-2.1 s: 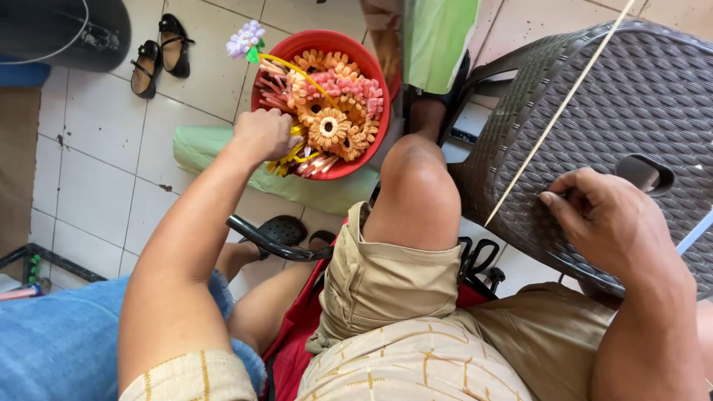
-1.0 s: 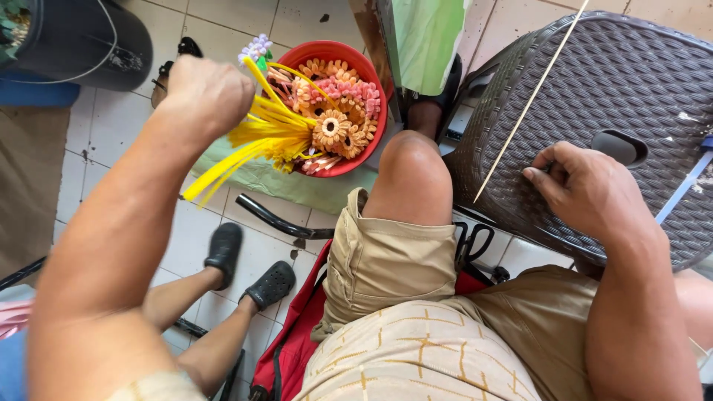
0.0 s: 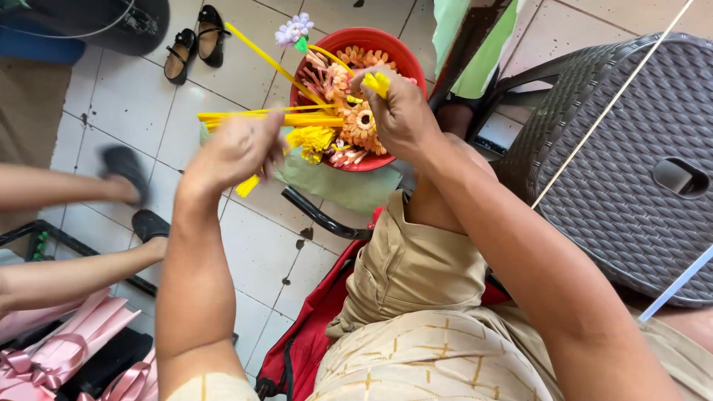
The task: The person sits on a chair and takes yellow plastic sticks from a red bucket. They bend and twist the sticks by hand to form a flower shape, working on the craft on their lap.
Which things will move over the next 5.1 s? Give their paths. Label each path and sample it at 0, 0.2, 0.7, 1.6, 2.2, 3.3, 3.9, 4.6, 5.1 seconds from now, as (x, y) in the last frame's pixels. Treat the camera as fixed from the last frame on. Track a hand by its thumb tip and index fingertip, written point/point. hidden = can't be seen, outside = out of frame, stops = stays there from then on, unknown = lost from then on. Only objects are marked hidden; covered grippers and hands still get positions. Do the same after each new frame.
large bundle of yellow pipe cleaners: (273, 119) (273, 119) (271, 89) (209, 53) (359, 82) (419, 109) stops
small bunch of yellow pipe cleaners: (375, 91) (380, 96) (394, 97) (376, 167) outside outside outside outside outside
left hand: (281, 109)/(282, 160) (294, 178)/(297, 204) (251, 82)/(267, 77) (237, 53)/(232, 51) (346, 115)/(344, 83) outside outside (674, 122)/(645, 122) (690, 115)/(665, 122)
right hand: (368, 84)/(353, 93) (372, 84)/(354, 86) (385, 108)/(368, 97) (391, 181)/(376, 180) (691, 107)/(630, 100) outside outside (687, 154)/(670, 161) (701, 154)/(684, 157)

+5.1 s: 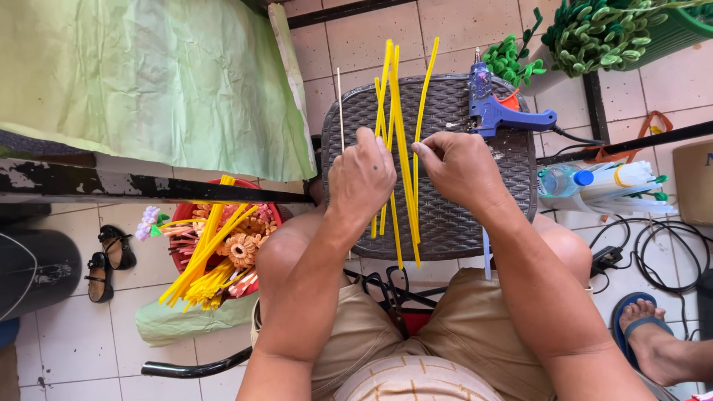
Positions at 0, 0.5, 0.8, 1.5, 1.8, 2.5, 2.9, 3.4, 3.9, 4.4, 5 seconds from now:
single yellow pipe cleaner: hidden (405, 110) (459, 97) (450, 148) (417, 163) (416, 171) (445, 171) (438, 149) (398, 95) stops
left hand: (373, 140)/(377, 147) (407, 176)/(405, 181) (399, 165)/(405, 158) (379, 82)/(381, 81) (403, 104)/(405, 97) (410, 113)/(414, 106) (429, 108)/(433, 105) (405, 88)/(405, 90) (336, 54)/(340, 63) (342, 58)/(343, 58) (343, 59)/(342, 62)
right hand: (418, 148)/(417, 153) (406, 109)/(395, 120) (495, 51)/(481, 55) (515, 74)/(512, 73) (423, 131)/(420, 123) (420, 137)/(417, 132) (433, 120)/(432, 116) (428, 131)/(429, 128) (433, 128)/(440, 102) (438, 124)/(444, 103) (436, 120)/(440, 107)

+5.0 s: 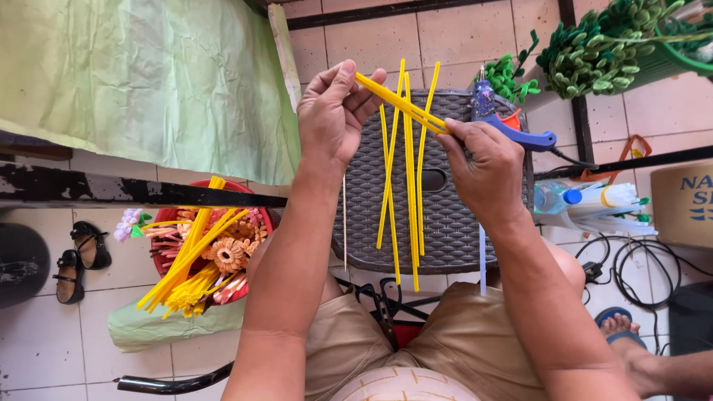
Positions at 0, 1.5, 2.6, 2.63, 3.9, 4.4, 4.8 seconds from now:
single yellow pipe cleaner: (402, 105) (412, 137) (445, 147) (446, 147) (445, 123) (443, 135) (445, 142)
left hand: (350, 66)/(349, 68) (385, 72)/(384, 84) (438, 116)/(447, 126) (438, 118)/(447, 126) (432, 104)/(441, 95) (436, 118)/(447, 105) (438, 120)/(448, 109)
right hand: (441, 133)/(446, 121) (433, 174)/(414, 163) (441, 150)/(437, 149) (441, 150)/(437, 149) (443, 141)/(448, 122) (443, 151)/(447, 138) (446, 153)/(440, 151)

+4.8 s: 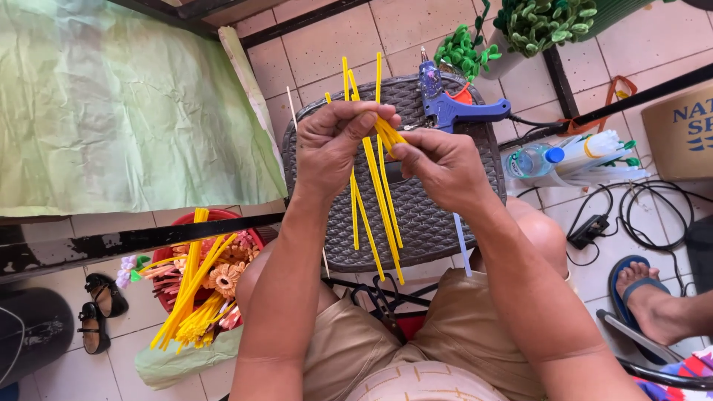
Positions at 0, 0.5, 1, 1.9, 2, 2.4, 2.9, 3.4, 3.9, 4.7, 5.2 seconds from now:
single yellow pipe cleaner: (389, 136) (392, 136) (403, 132) (397, 137) (396, 136) (395, 138) (395, 144) (394, 141) (398, 136) (380, 109) (389, 124)
left hand: (373, 116)/(380, 104) (378, 119)/(382, 107) (391, 116)/(392, 107) (397, 126)/(406, 121) (394, 124)/(404, 119) (393, 126)/(403, 122) (396, 136)/(402, 133) (400, 135)/(409, 129) (392, 120)/(403, 118) (385, 128)/(386, 130) (370, 105)/(378, 104)
right hand: (395, 146)/(389, 145) (390, 156)/(390, 162) (391, 137)/(400, 117) (392, 142)/(397, 136) (392, 140)/(396, 136) (388, 145)/(395, 143) (386, 154)/(396, 150) (395, 144)/(397, 129) (394, 139)/(403, 141) (403, 131)/(398, 126) (438, 104)/(432, 103)

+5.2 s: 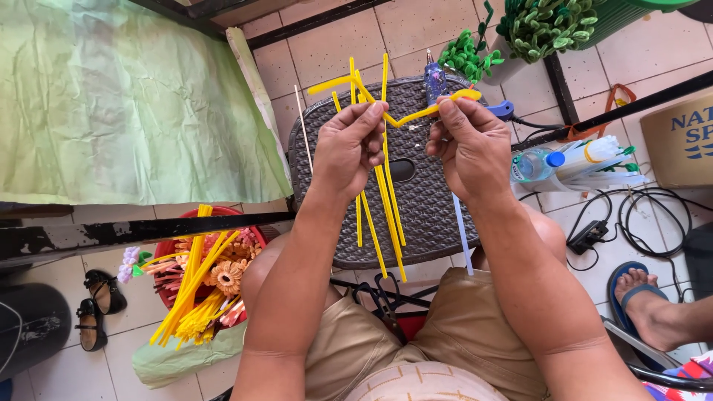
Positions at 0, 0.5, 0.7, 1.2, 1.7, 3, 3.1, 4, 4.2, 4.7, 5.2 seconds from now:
single yellow pipe cleaner: (397, 123) (410, 128) (408, 123) (409, 134) (412, 144) (418, 142) (417, 141) (404, 135) (396, 141) (397, 142) (398, 147)
left hand: (378, 104)/(386, 103) (407, 128)/(406, 129) (406, 128)/(406, 126) (403, 133)/(405, 131) (409, 141)/(410, 138) (414, 155)/(413, 148) (412, 151)/(412, 146) (401, 144)/(403, 144) (389, 147)/(391, 145) (389, 152)/(391, 152) (394, 155)/(393, 151)
right hand: (445, 104)/(439, 103) (457, 100)/(449, 98) (457, 99)/(448, 97) (450, 104)/(449, 101) (427, 153)/(429, 150) (421, 151)/(423, 144) (420, 148)/(423, 143) (416, 141)/(406, 148) (407, 146)/(411, 130) (402, 145)/(400, 156) (400, 147)/(402, 150)

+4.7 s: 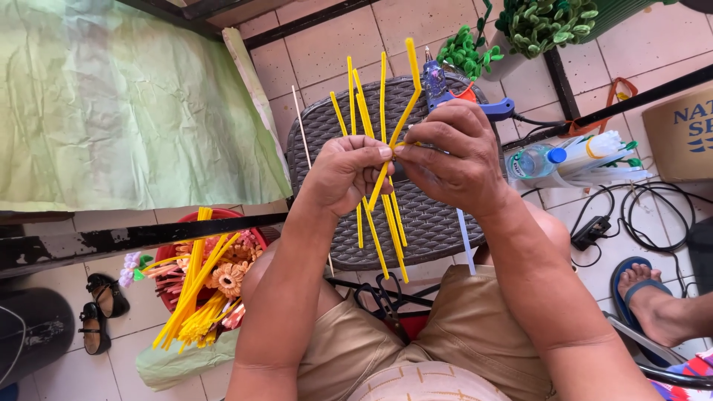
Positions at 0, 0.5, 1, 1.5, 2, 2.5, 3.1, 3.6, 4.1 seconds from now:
single yellow pipe cleaner: (396, 143) (396, 148) (414, 153) (391, 153) (398, 150) (391, 139) (392, 137) (386, 143) (384, 142)
left hand: (387, 153)/(390, 153) (393, 156)/(392, 152) (404, 156)/(410, 161) (389, 151)/(389, 148) (394, 155)/(393, 153) (390, 142)/(389, 139) (389, 138)/(392, 142) (391, 141)/(395, 140) (391, 146)/(391, 142)
right hand: (401, 147)/(398, 158) (398, 149)/(401, 151) (412, 160)/(405, 168) (403, 153)/(394, 148) (403, 151)/(405, 154) (403, 141)/(402, 137) (411, 130)/(404, 147) (396, 147)/(391, 135) (398, 145)/(393, 140)

